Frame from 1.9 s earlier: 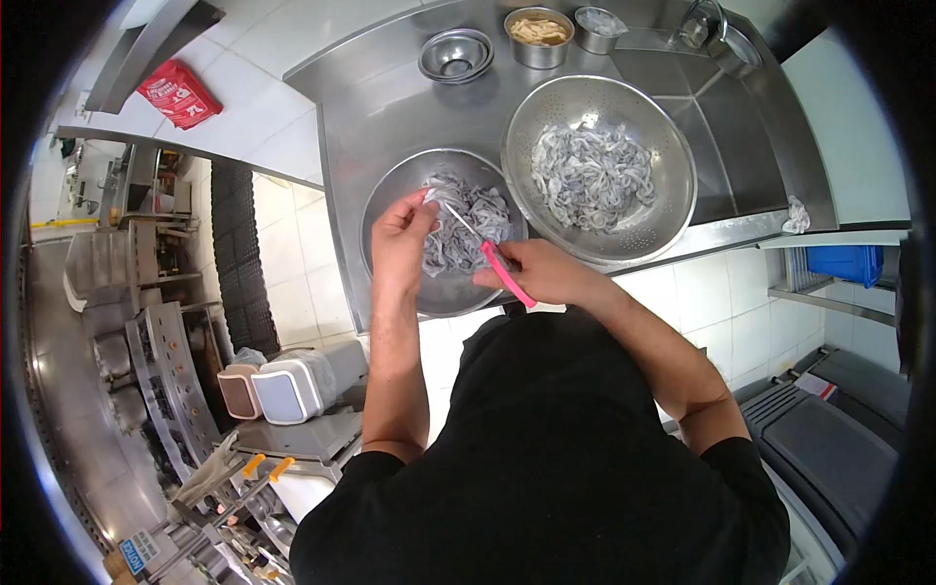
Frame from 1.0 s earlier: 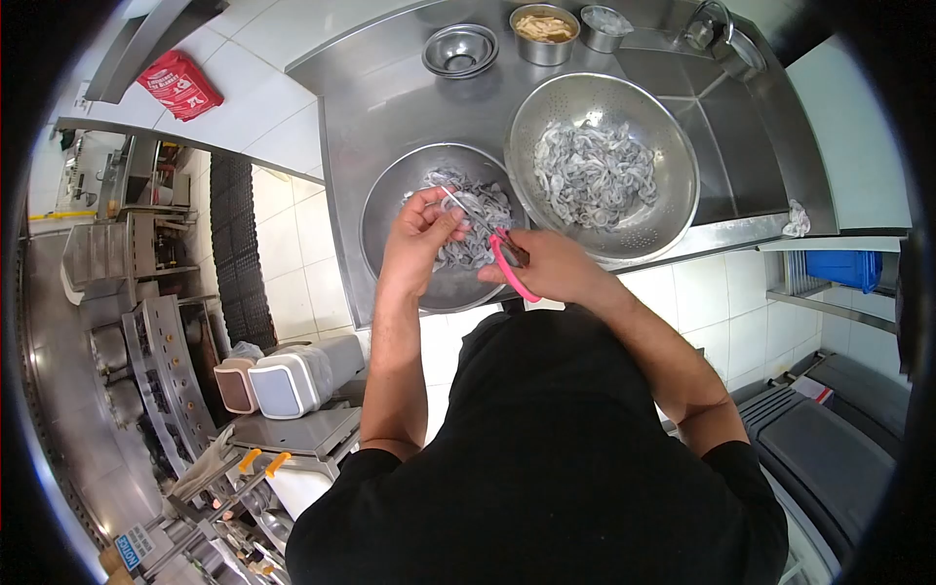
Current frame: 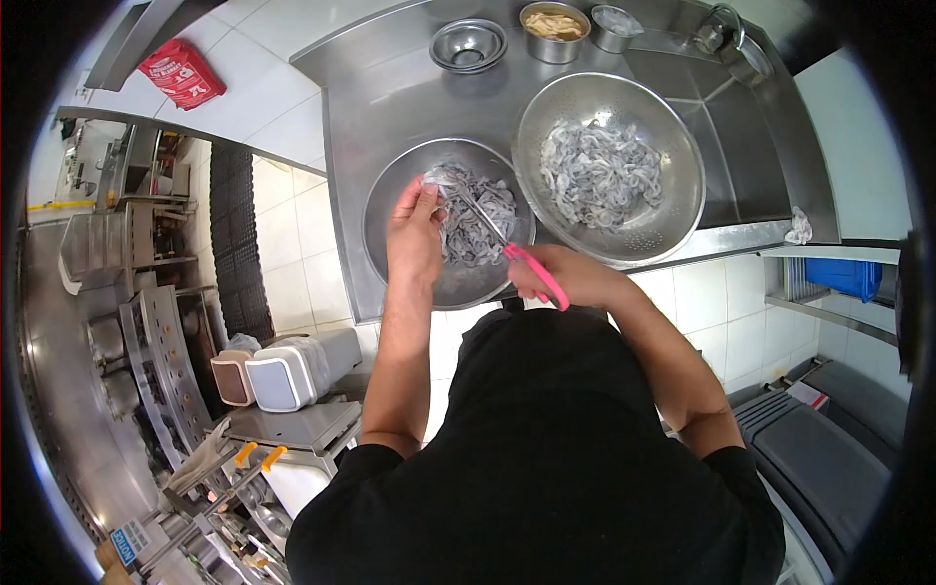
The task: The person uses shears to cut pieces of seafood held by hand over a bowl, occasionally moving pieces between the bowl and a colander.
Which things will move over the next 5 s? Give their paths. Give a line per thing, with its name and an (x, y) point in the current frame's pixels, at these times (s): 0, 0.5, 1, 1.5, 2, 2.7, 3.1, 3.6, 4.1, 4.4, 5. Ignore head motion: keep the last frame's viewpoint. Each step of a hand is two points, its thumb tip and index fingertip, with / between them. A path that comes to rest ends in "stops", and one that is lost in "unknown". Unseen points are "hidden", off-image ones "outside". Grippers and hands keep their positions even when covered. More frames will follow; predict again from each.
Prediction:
pink-handled kitchen shears: (507, 246) (504, 236) (504, 223) (503, 229) (503, 235) (501, 240) (496, 241) (564, 219) (712, 207) (717, 204) (706, 202)
grey-white strip of raw seafood: (437, 180) (450, 179) (471, 190) (473, 198) (471, 210) (476, 224) (469, 218) hidden hidden hidden hidden
left hand: (429, 187)/(429, 178) (444, 184)/(446, 171) (468, 198)/(467, 181) (467, 198)/(469, 190) (465, 200)/(470, 197) (470, 215)/(476, 216) (470, 218)/(469, 213) (463, 224)/(454, 215) (598, 205)/(593, 196) (580, 170)/(573, 168) (571, 168)/(571, 154)
right hand: (504, 276)/(519, 289) (502, 257)/(515, 284) (491, 254)/(506, 257) (488, 273)/(530, 255) (492, 279)/(534, 264) (490, 279)/(531, 268) (486, 276)/(530, 272) (575, 204)/(558, 240) (733, 204)/(698, 238) (733, 201)/(700, 233) (716, 198)/(692, 231)

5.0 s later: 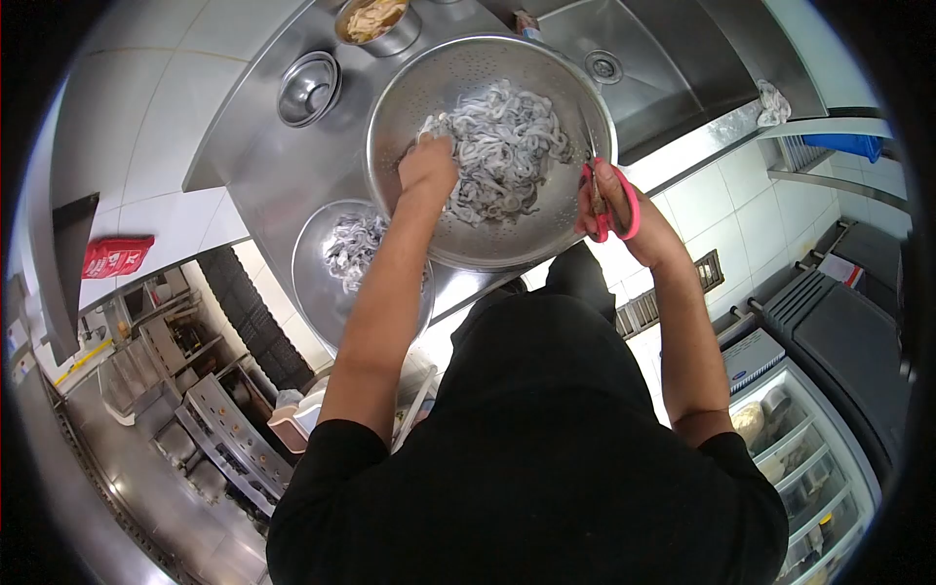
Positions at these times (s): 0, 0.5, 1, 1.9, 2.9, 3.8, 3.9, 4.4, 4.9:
pink-handled kitchen shears: (594, 165) (579, 175) (505, 223) (456, 251) (357, 266) (362, 309) (365, 315) (360, 310) (346, 309)
grey-white strip of raw seafood: (436, 129) (452, 144) (436, 155) (365, 156) (337, 222) (324, 281) (325, 288) (311, 284) (310, 271)
left hand: (453, 166)/(448, 149) (446, 153)/(439, 151) (418, 156)/(413, 151) (343, 159)/(349, 137) (348, 234)/(353, 207) (319, 292)/(290, 253) (319, 296)/(292, 254) (325, 301)/(295, 249) (327, 294)/(304, 242)
right hand: (603, 159)/(588, 208) (587, 174)/(575, 226) (513, 220)/(515, 271) (462, 241)/(467, 291) (360, 270)/(387, 298) (357, 297)/(391, 329) (362, 306)/(398, 335) (362, 313)/(398, 336) (353, 312)/(390, 336)

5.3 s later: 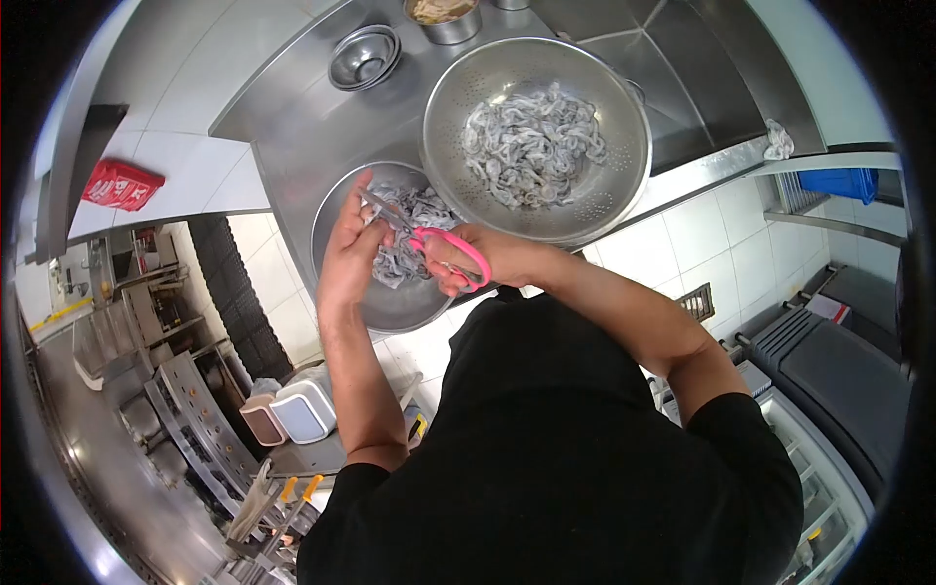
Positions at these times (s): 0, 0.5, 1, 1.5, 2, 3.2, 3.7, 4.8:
pink-handled kitchen shears: (415, 237) (534, 158) (620, 135) (619, 148) (551, 169) (495, 176) (457, 214) (462, 225)
grey-white strip of raw seafood: hidden hidden hidden (498, 126) (473, 90) (459, 133) (425, 189) (391, 191)
left hand: (385, 224)/(371, 174) (405, 222)/(396, 193) (508, 160)/(518, 157) (505, 133)/(497, 119) (485, 95)/(474, 87) (458, 138)/(470, 140) (429, 196)/(432, 210) (393, 200)/(389, 176)
right hand: (428, 235)/(453, 280) (555, 159)/(550, 211) (634, 137)/(615, 182) (628, 150)/(615, 195) (570, 162)/(552, 218) (525, 171)/(504, 231) (474, 205)/(483, 260) (464, 228)/(484, 269)

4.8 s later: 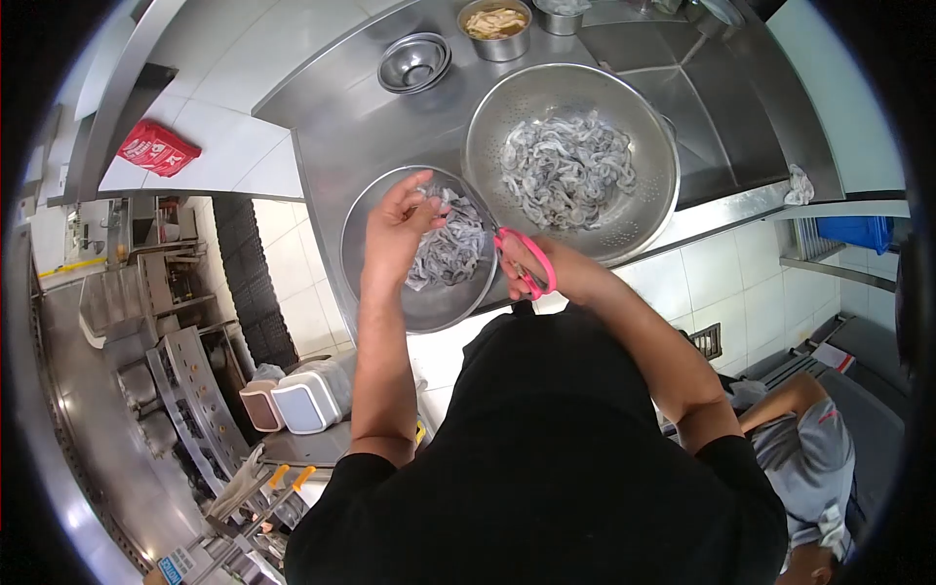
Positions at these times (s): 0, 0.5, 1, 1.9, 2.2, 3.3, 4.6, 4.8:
pink-handled kitchen shears: (499, 234) (494, 241) (502, 245) (506, 253) (514, 244) (465, 260) (574, 212) (644, 202)
grey-white strip of raw seafood: (433, 193) (441, 187) (435, 180) (457, 171) (470, 173) (435, 239) hidden hidden
left hand: (434, 202)/(433, 179) (439, 193)/(436, 176) (437, 190)/(423, 178) (457, 178)/(454, 169) (471, 181)/(466, 169) (434, 241)/(437, 240) (447, 208)/(443, 195) (535, 174)/(542, 169)
right hand: (501, 237)/(513, 279) (491, 252)/(513, 289) (500, 251)/(517, 275) (503, 275)/(518, 295) (506, 267)/(516, 285) (452, 297)/(495, 281) (570, 223)/(571, 254) (643, 206)/(634, 243)

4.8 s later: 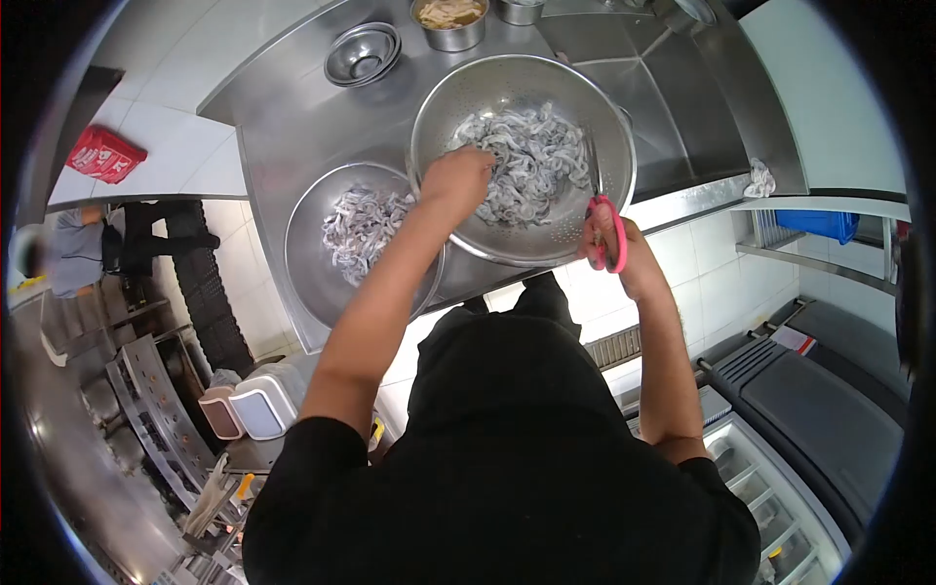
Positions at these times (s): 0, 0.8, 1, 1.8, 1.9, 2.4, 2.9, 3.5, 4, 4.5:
pink-handled kitchen shears: (598, 200) (610, 204) (584, 209) (489, 246) (492, 251) (496, 215) (491, 221) (502, 222) (488, 225) (465, 231)
grey-white strip of raw seafood: hidden (487, 140) (482, 136) (436, 139) (434, 140) (439, 165) (439, 185) (450, 167) (450, 179) (430, 192)
left hand: (483, 170)/(491, 164) (481, 144)/(474, 140) (476, 142)/(469, 137) (426, 121)/(423, 114) (420, 116)/(414, 110) (411, 142)/(408, 143) (424, 165)/(425, 181) (465, 175)/(464, 178) (458, 191)/(455, 189) (439, 223)/(447, 216)
right hand: (597, 205)/(587, 242) (611, 209)/(597, 246) (588, 214)/(573, 256) (527, 242)/(485, 298) (533, 251)/(487, 306) (542, 215)/(487, 269) (529, 222)/(489, 277) (529, 224)/(496, 273) (513, 233)/(490, 278) (499, 223)/(478, 285)

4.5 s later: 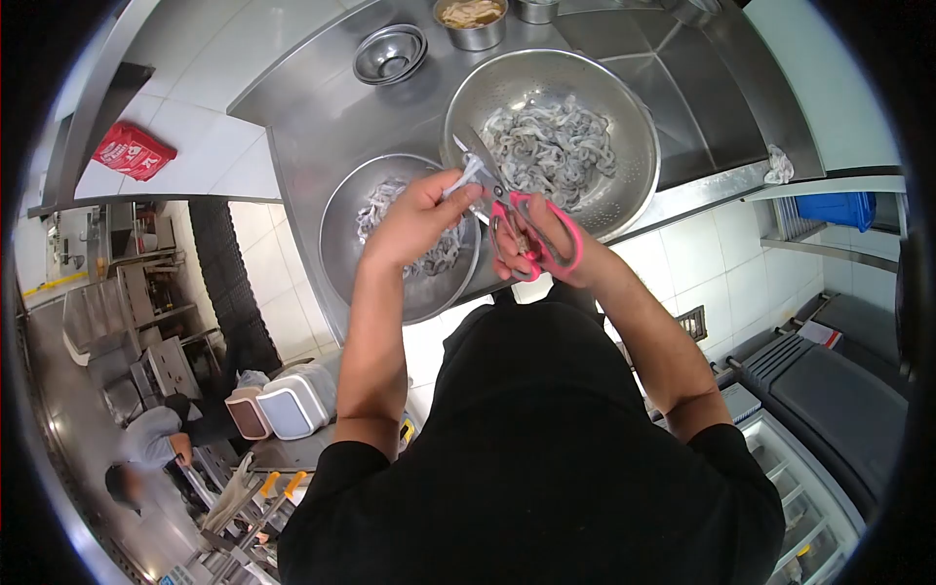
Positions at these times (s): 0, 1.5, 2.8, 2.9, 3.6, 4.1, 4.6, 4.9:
pink-handled kitchen shears: (505, 200) (451, 254) (449, 253) (450, 251) (451, 240) (449, 244) (446, 246) (441, 240)
grey-white strip of raw seafood: (468, 171) (398, 198) (398, 206) (401, 206) (413, 215) (413, 220) stops
left hand: (478, 200)/(485, 195) (402, 207)/(395, 195) (403, 203)/(393, 192) (407, 203)/(398, 192) (415, 215)/(420, 213) (415, 220)/(422, 222) (414, 219)/(422, 227) (413, 224)/(416, 231)
right hand: (538, 191)/(518, 255) (450, 269)/(480, 299) (455, 248)/(466, 301) (454, 246)/(467, 298) (437, 276)/(465, 260) (439, 281)/(472, 273) (434, 278)/(473, 280) (435, 271)/(461, 276)

